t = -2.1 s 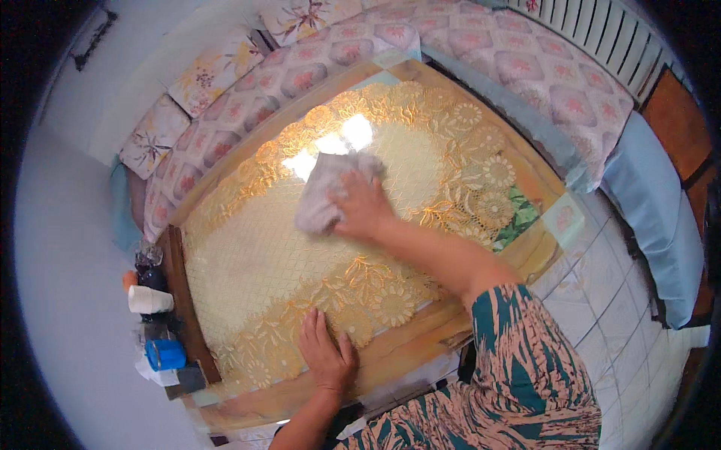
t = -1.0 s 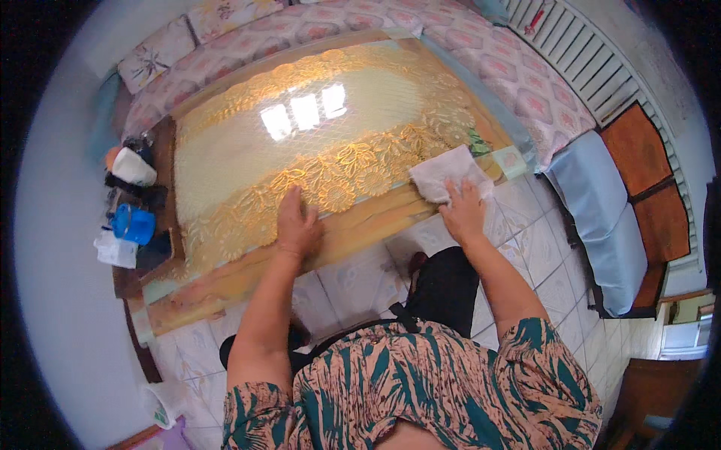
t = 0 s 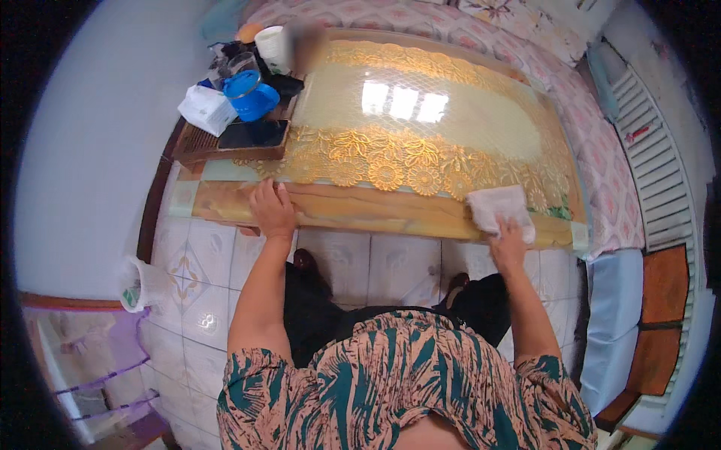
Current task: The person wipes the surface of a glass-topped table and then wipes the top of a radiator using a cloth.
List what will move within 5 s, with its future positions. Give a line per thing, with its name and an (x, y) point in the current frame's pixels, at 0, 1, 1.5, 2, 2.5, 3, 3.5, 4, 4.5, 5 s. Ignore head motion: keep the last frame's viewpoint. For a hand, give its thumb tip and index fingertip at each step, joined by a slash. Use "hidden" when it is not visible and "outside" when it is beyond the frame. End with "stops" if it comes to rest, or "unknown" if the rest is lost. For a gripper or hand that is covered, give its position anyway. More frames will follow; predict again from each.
pale gray cleaning cloth: (500, 211) (341, 168) (406, 219) (528, 223) (537, 199) (541, 176) (377, 149) (526, 193) (359, 137) (508, 137)
left hand: (283, 187)/(273, 179) (312, 195)/(285, 181) (302, 188)/(279, 170) (378, 188)/(374, 174) (378, 188)/(374, 177) (382, 195)/(377, 183) (379, 193)/(372, 190) (385, 191)/(378, 194) (391, 199)/(381, 210) (386, 201)/(376, 211)
right hand: (486, 241)/(496, 216) (353, 209)/(329, 194) (426, 253)/(403, 241) (531, 246)/(525, 234) (525, 210)/(545, 199) (525, 178)/(537, 168) (385, 175)/(381, 146) (505, 205)/(520, 188) (357, 166)/(352, 137) (497, 149)/(507, 134)

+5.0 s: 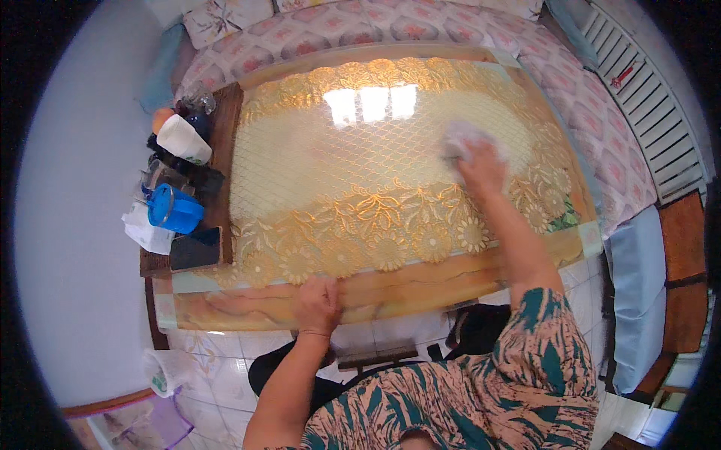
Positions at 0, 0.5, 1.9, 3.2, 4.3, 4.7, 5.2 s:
pale gray cleaning cloth: (467, 146) (513, 221) (493, 191) (427, 264) (364, 298) (419, 268) (283, 296)
left hand: (332, 281)/(328, 290) (323, 274)/(323, 274) (311, 271)/(308, 279) (332, 256)/(329, 262) (346, 333)/(344, 321) (346, 326)/(345, 318) (346, 317)/(349, 310)
right hand: (457, 165)/(465, 143) (492, 245)/(505, 220) (479, 210)/(488, 186) (433, 292)/(428, 273) (380, 324)/(359, 310) (424, 293)/(409, 274) (306, 316)/(279, 315)

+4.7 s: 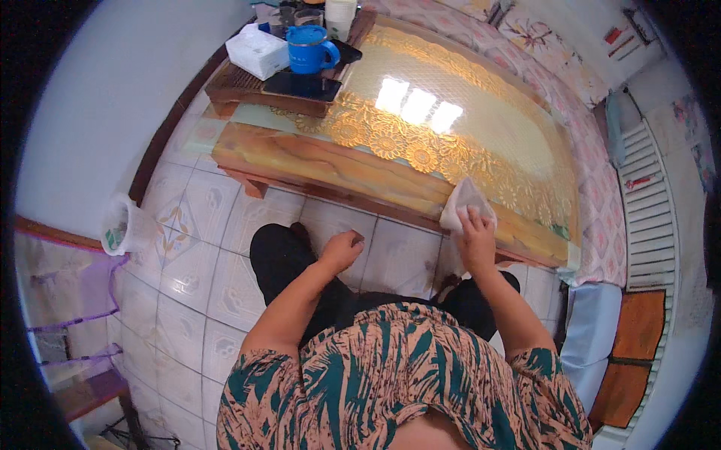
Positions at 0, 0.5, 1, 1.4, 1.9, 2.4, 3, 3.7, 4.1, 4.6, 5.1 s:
pale gray cleaning cloth: (466, 209) (340, 175) (422, 205) (361, 185) (322, 177) (523, 249) (360, 164) (267, 150) (222, 142) (224, 140) (222, 133)
left hand: (362, 245)/(360, 239) (361, 238)/(364, 236) (361, 239)/(362, 240) (367, 242)/(370, 244) (361, 231)/(362, 231) (346, 226)/(347, 224) (371, 207)/(364, 178) (290, 162)/(288, 145) (253, 150)/(249, 132) (258, 149)/(241, 130) (236, 148)/(227, 129)
right hand: (458, 236)/(458, 210) (351, 205)/(325, 191) (430, 238)/(407, 222) (377, 216)/(351, 207) (345, 202)/(317, 195) (517, 251)/(519, 238) (378, 184)/(379, 162) (461, 244)/(474, 226) (457, 241)/(472, 226) (462, 243)/(477, 225) (459, 241)/(470, 224)

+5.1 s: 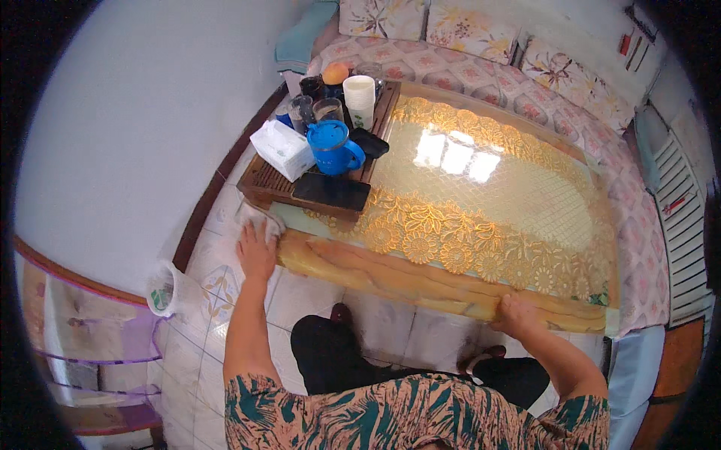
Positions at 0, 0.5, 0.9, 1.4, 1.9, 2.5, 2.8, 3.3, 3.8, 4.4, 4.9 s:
pale gray cleaning cloth: (258, 225) (407, 268) (465, 275) (448, 266) (554, 284) (529, 298) (587, 308) (609, 310) (600, 306) (594, 277) (600, 271)
left hand: (273, 240)/(263, 221) (442, 292)/(445, 265) (443, 261)/(434, 240) (371, 242)/(365, 236) (372, 243)/(364, 240) (467, 274)/(466, 252) (468, 275)/(468, 254) (472, 282)/(471, 259) (471, 283)/(470, 260) (478, 290)/(474, 263) (472, 301)/(461, 273)
right hand: (493, 325)/(505, 307) (486, 324)/(496, 309) (482, 314)/(499, 298) (405, 288)/(418, 256) (533, 298)/(553, 279) (510, 321)/(524, 299) (568, 321)/(585, 308) (598, 319)/(609, 314) (585, 322)/(598, 309) (583, 296)/(598, 275) (589, 292)/(602, 269)

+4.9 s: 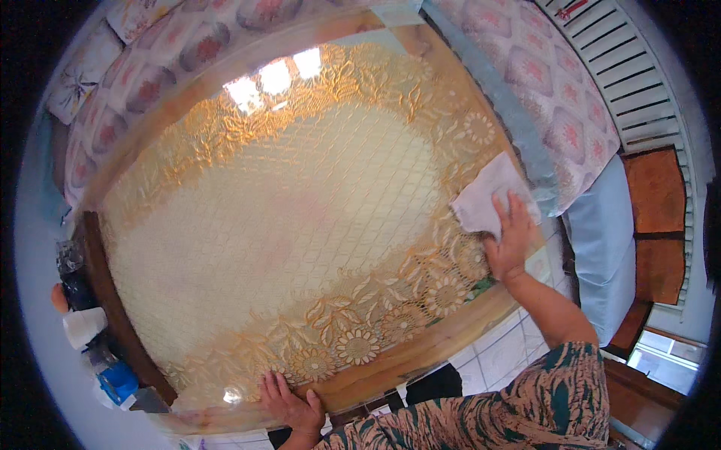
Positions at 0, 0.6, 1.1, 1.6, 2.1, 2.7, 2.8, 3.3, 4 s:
pale gray cleaning cloth: (493, 198) (355, 302) (473, 222) (470, 325) (580, 337) (599, 353) (602, 357) (619, 344) (622, 346)
left hand: (308, 389)/(276, 373) (302, 387)/(271, 372) (300, 382)/(271, 369) (294, 343)/(280, 331) (372, 375)/(365, 374) (469, 276)/(468, 268) (491, 266)/(484, 260) (529, 302)/(523, 302) (646, 237)/(647, 230)
right hand: (485, 239)/(495, 198) (372, 313)/(347, 297) (468, 258)/(465, 222) (479, 340)/(467, 331) (586, 336)/(577, 335) (605, 357)/(598, 352) (608, 360)/(603, 353) (622, 344)/(616, 342) (616, 349)/(623, 346)

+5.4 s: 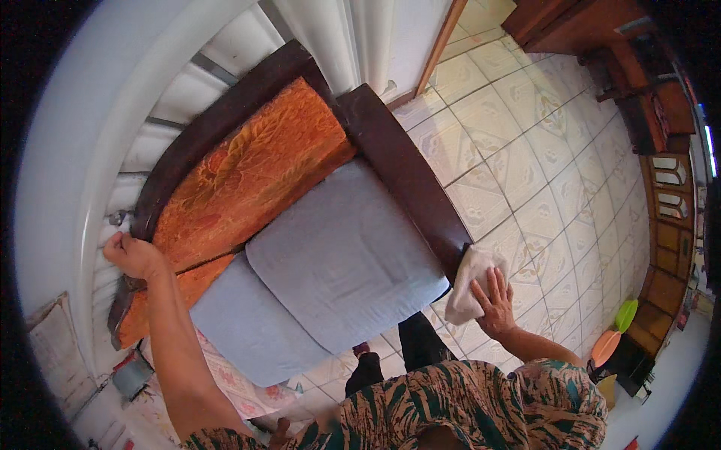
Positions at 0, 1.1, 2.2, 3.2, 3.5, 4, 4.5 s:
pale gray cleaning cloth: (473, 283) (367, 105) (457, 145) (444, 245) (508, 307) (466, 294) (465, 275)
left hand: (122, 234)/(117, 235) (129, 249)/(124, 246) (128, 243)/(123, 243) (125, 232)/(120, 229) (128, 222)/(124, 220) (266, 251)/(248, 238) (404, 143)/(387, 131)
right hand: (477, 314)/(472, 283) (369, 110)/(376, 92) (450, 137)/(458, 125) (438, 267)/(423, 258) (503, 319)/(502, 304) (462, 306)/(459, 293) (467, 282)/(466, 259)

